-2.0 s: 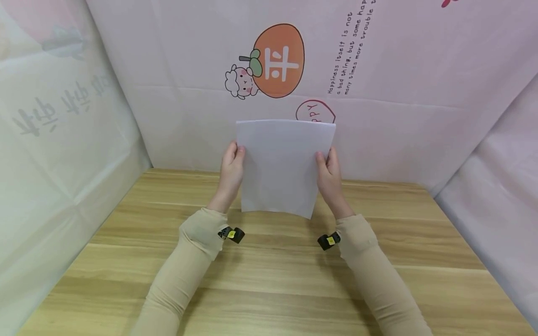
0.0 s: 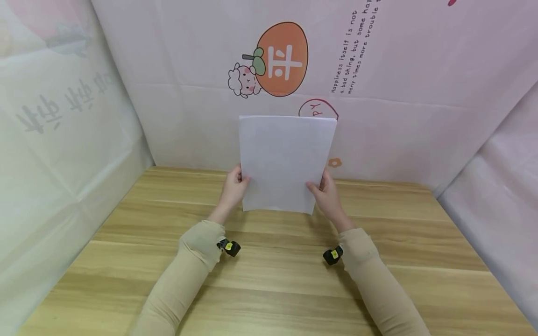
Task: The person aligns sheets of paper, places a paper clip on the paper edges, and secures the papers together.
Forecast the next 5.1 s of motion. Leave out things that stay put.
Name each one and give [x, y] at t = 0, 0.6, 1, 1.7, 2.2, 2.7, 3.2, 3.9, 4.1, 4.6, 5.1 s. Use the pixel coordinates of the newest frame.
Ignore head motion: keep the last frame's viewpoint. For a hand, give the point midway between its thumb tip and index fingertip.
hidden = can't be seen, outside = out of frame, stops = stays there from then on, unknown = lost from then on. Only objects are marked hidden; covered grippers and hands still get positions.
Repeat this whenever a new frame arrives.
left hand: [255, 172] [255, 173] [255, 175] [253, 183] [254, 183] [255, 183] [256, 171] [255, 155] [254, 152] [253, 146] [253, 145]
right hand: [315, 174] [315, 176] [314, 177] [313, 187] [316, 186] [314, 187] [316, 173] [326, 153] [327, 150] [328, 144] [326, 144]

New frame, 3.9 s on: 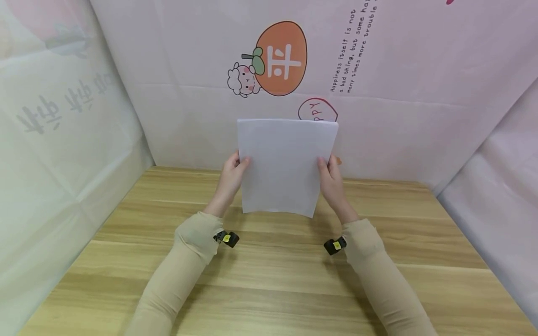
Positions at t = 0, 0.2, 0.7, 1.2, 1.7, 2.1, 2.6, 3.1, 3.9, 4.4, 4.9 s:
left hand: [255, 155] [254, 151] [253, 145] [253, 144] [253, 138] [253, 129] [252, 128] [250, 125] [251, 128] stops
right hand: [325, 152] [326, 149] [327, 143] [326, 143] [328, 135] [329, 130] [330, 128] [331, 124] [330, 129] stops

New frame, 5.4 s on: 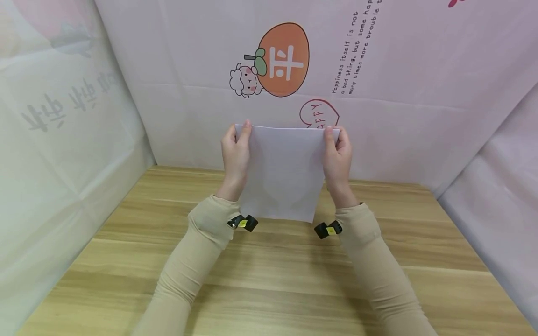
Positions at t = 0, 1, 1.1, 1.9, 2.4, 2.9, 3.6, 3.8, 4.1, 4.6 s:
right hand: [332, 130] [332, 132] [333, 133] [335, 141] [337, 148] [337, 156] [336, 168] [334, 172] [332, 175] [329, 178]

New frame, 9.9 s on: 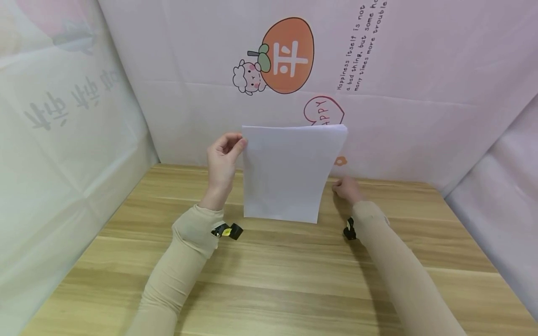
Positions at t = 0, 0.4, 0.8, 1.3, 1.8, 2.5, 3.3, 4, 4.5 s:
right hand: [339, 188] [340, 187] [342, 189] [343, 188] [343, 186] [344, 184] [344, 181] [344, 176] [342, 174]

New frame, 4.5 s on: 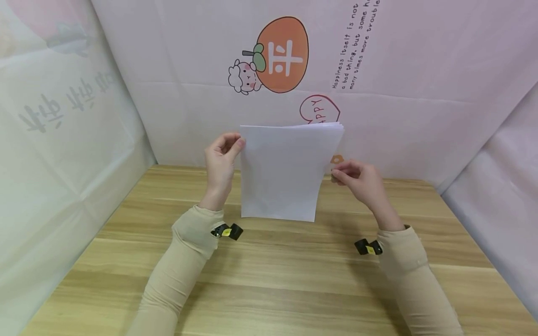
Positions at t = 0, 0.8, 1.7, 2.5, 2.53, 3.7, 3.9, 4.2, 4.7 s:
small metal paper clip: [332, 177] [324, 170] [309, 155] [296, 145] [295, 144] [283, 129] [282, 127] [279, 124] [276, 122]
right hand: [338, 172] [329, 164] [315, 150] [301, 138] [300, 137] [289, 120] [287, 118] [284, 115] [280, 113]

